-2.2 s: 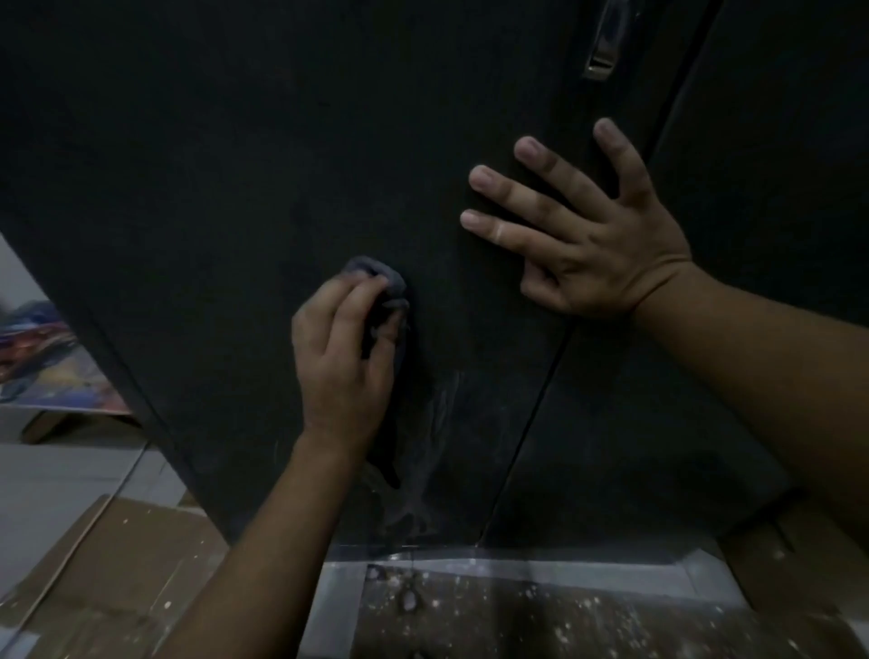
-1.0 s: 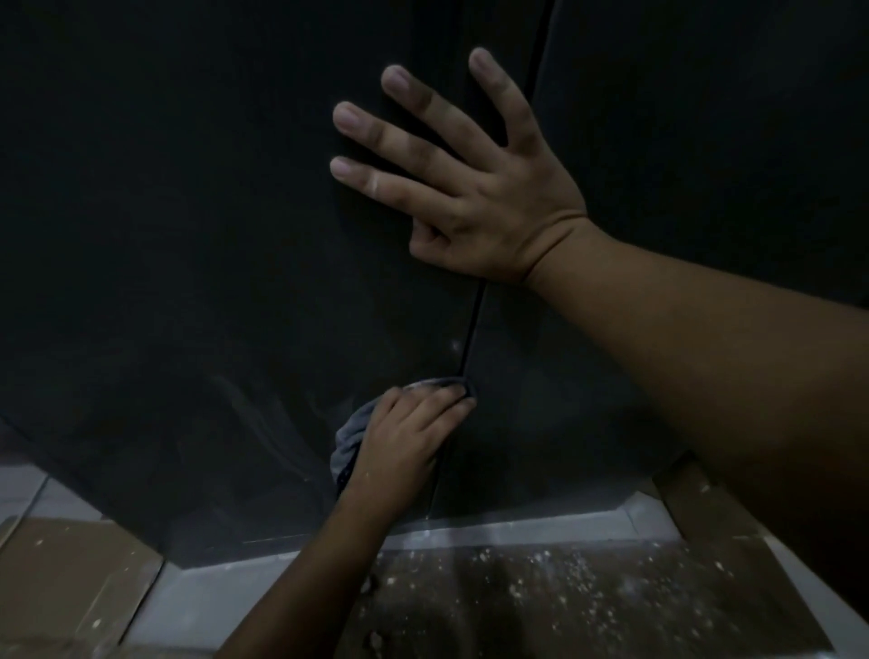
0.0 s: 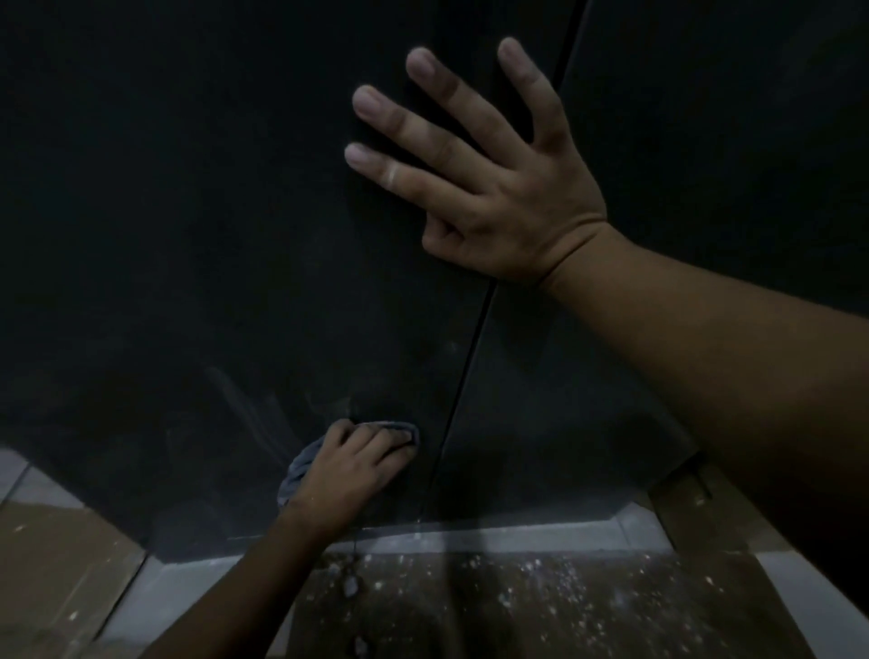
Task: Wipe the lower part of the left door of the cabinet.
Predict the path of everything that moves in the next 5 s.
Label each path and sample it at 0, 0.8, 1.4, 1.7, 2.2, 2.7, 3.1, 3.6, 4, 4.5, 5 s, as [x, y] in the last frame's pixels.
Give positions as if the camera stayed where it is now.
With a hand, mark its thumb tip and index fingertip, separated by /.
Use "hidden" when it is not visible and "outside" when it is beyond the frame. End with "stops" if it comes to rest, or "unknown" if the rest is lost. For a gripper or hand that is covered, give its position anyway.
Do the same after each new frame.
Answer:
grey and green cleaning cloth: [316, 452] [197, 387] [223, 395] [253, 410] [298, 384] [340, 406] [315, 457] [235, 523] [185, 472] [181, 479] [129, 491]
left hand: [386, 471]/[413, 440] [188, 359]/[168, 336] [236, 416]/[240, 408] [263, 429]/[254, 413] [297, 408]/[298, 383] [338, 432]/[345, 417] [327, 416]/[321, 391] [225, 471]/[248, 451] [51, 425]/outside [16, 445]/[14, 410] [29, 473]/[48, 438]
right hand: [427, 169]/[369, 118] [386, 365]/[374, 302] [360, 372]/[370, 304] [359, 373]/[353, 318] [361, 378]/[346, 327] [358, 376]/[346, 327] [344, 412]/[335, 344] [200, 545]/[219, 447] [214, 500]/[159, 465] [193, 509]/[166, 496] [137, 513]/[102, 493]

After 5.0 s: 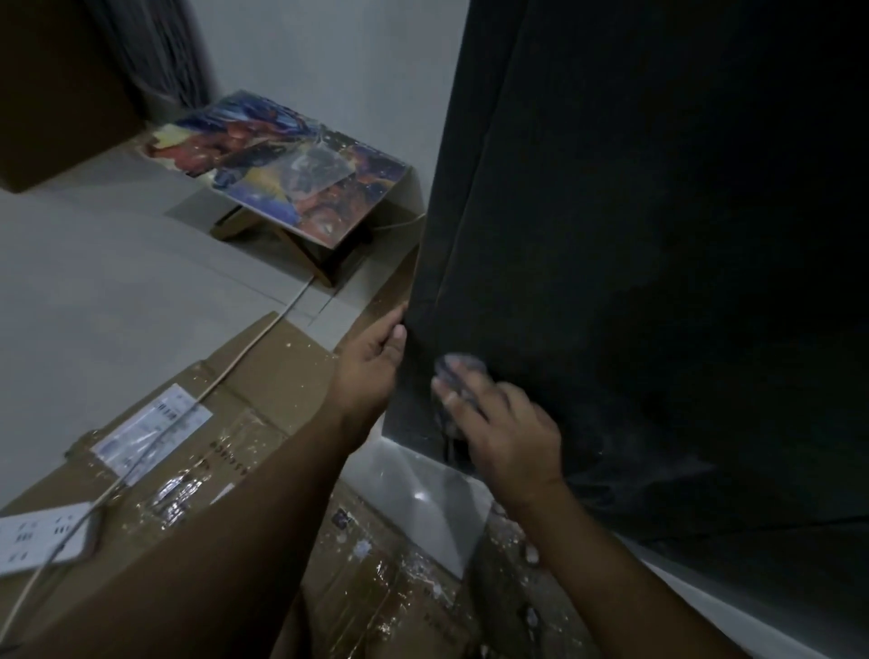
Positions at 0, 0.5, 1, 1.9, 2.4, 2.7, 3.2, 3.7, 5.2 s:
grey and green cleaning cloth: [459, 387] [434, 366] [423, 318] [437, 385] [471, 433] [488, 456] [493, 427] [594, 440] [596, 477]
left hand: [398, 330]/[416, 302] [384, 326]/[407, 308] [382, 306]/[399, 287] [414, 342]/[420, 314] [414, 364]/[408, 336] [419, 371]/[409, 340] [418, 382]/[406, 355] [483, 388]/[403, 359] [578, 439]/[481, 385]
right hand: [457, 411]/[439, 377] [439, 398]/[420, 371] [419, 371]/[390, 314] [463, 429]/[430, 395] [426, 446]/[395, 419] [458, 478]/[451, 464] [491, 467]/[470, 441] [601, 511]/[563, 449] [589, 545]/[575, 482]

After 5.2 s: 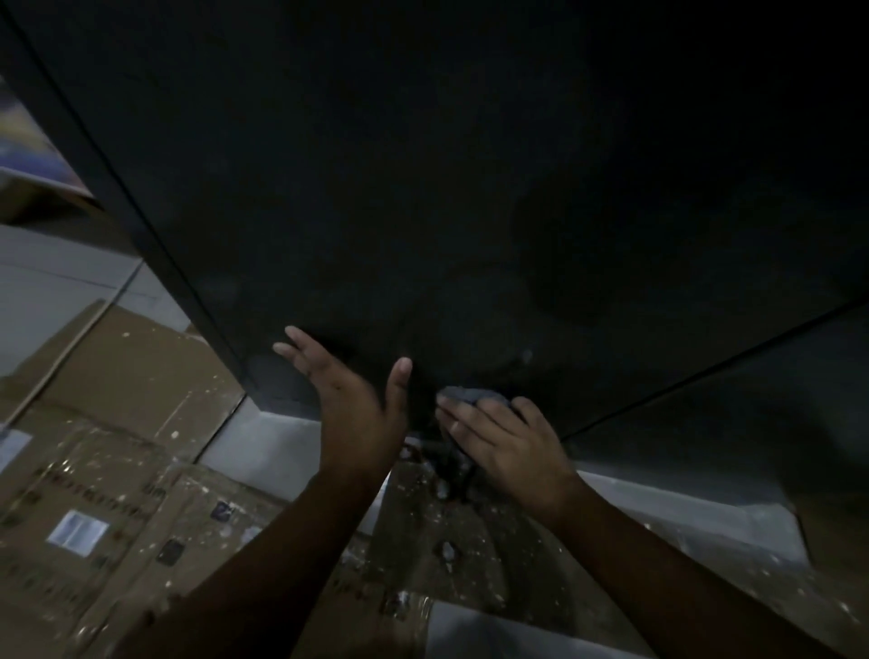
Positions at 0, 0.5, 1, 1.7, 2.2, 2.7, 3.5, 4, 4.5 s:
grey and green cleaning cloth: [471, 399] [442, 420] [420, 434] [512, 423] [474, 402] [596, 451] [483, 470] [481, 462] [401, 453]
left hand: [417, 363]/[295, 327] [314, 354]/[238, 340] [317, 352]/[237, 342] [335, 351]/[272, 350] [353, 337]/[286, 346] [356, 343]/[286, 352] [342, 384]/[296, 359] [338, 389]/[300, 367] [277, 348]/[217, 341]
right hand: [473, 470]/[449, 410] [455, 493]/[426, 446] [438, 469]/[415, 430] [546, 469]/[492, 428] [510, 450]/[458, 411] [560, 494]/[542, 467] [507, 464]/[505, 457] [504, 461]/[497, 449] [418, 447]/[410, 432]

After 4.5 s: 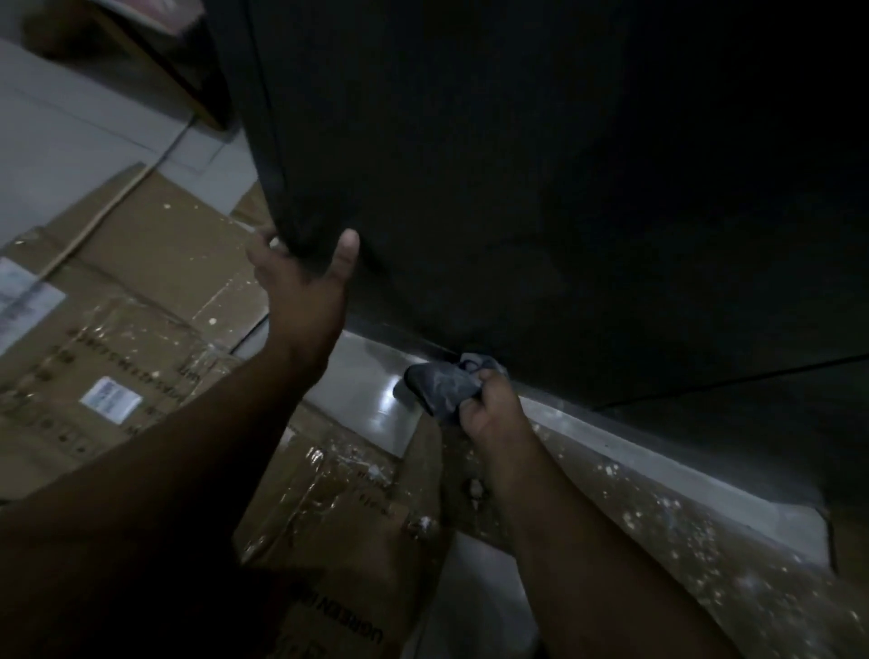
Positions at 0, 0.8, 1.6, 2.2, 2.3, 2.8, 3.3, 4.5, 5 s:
grey and green cleaning cloth: [449, 383] [325, 383] [378, 291] [359, 307] [351, 323] [368, 388] [395, 357] [367, 367] [385, 393]
left hand: [356, 233]/[281, 216] [289, 219]/[297, 203] [304, 212]/[300, 197] [279, 218]/[293, 201] [276, 224]/[290, 204] [298, 238]/[285, 199] [291, 225]/[295, 199] [292, 223]/[291, 204] [283, 230]/[296, 204]
right hand: [467, 381]/[464, 364] [336, 392]/[318, 342] [434, 342]/[389, 326] [401, 355]/[363, 308] [392, 373]/[355, 325] [370, 372]/[334, 327] [430, 375]/[394, 330] [368, 334]/[319, 299] [360, 355]/[317, 312]

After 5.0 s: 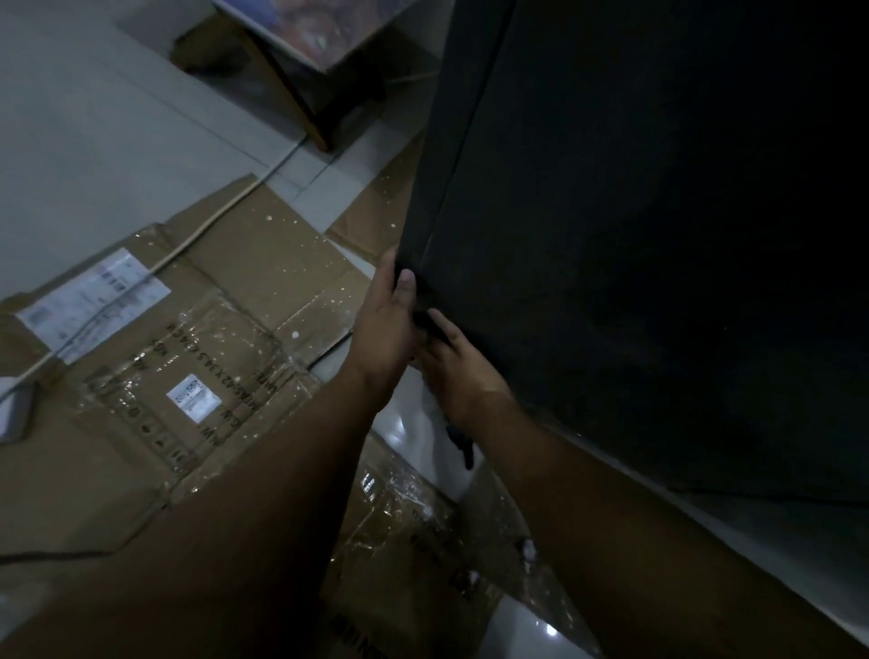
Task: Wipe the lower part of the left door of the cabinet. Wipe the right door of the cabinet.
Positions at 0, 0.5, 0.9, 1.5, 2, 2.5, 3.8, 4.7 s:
grey and green cleaning cloth: [459, 438] [537, 351] hidden hidden hidden hidden hidden hidden
left hand: [405, 270]/[418, 245] [425, 243]/[427, 200] unknown
right hand: [438, 394]/[403, 344] [597, 394]/[547, 343] unknown

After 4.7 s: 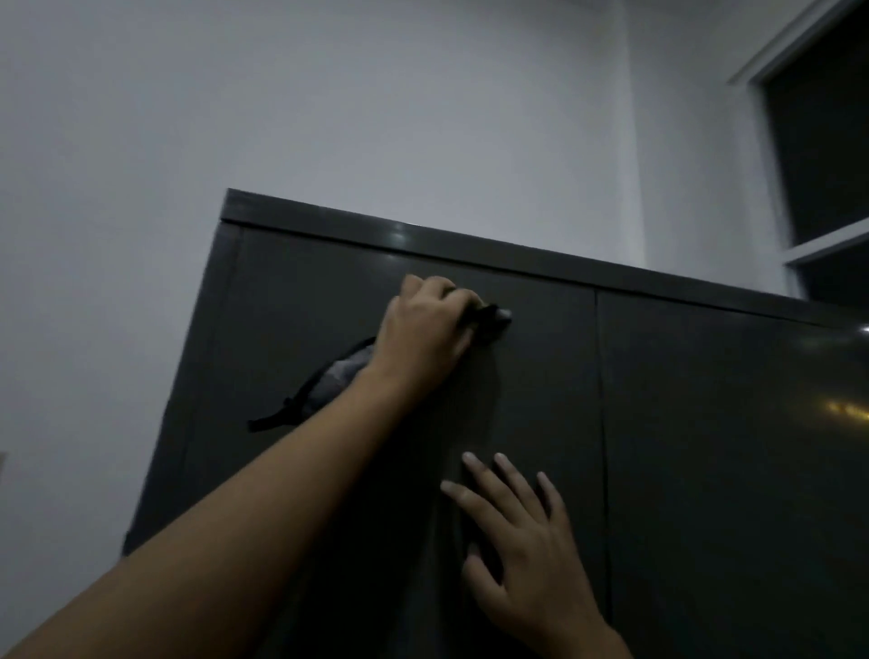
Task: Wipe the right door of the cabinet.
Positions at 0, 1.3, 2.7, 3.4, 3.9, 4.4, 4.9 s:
grey and green cleaning cloth: [356, 367] [601, 442] [797, 354] [863, 399] [815, 436] [701, 408] [699, 420]
left hand: [472, 318]/[474, 293] [711, 398]/[700, 375] [792, 351]/[782, 338] [867, 416]/outside [736, 402]/[710, 360] [642, 391]/[627, 351] [610, 384]/[602, 354]
right hand: [465, 558]/[440, 475] [715, 582]/[719, 503] [856, 479]/[857, 429] [838, 414]/[856, 361] [798, 401]/[767, 373] [697, 342]/[676, 307] [691, 357]/[682, 322]

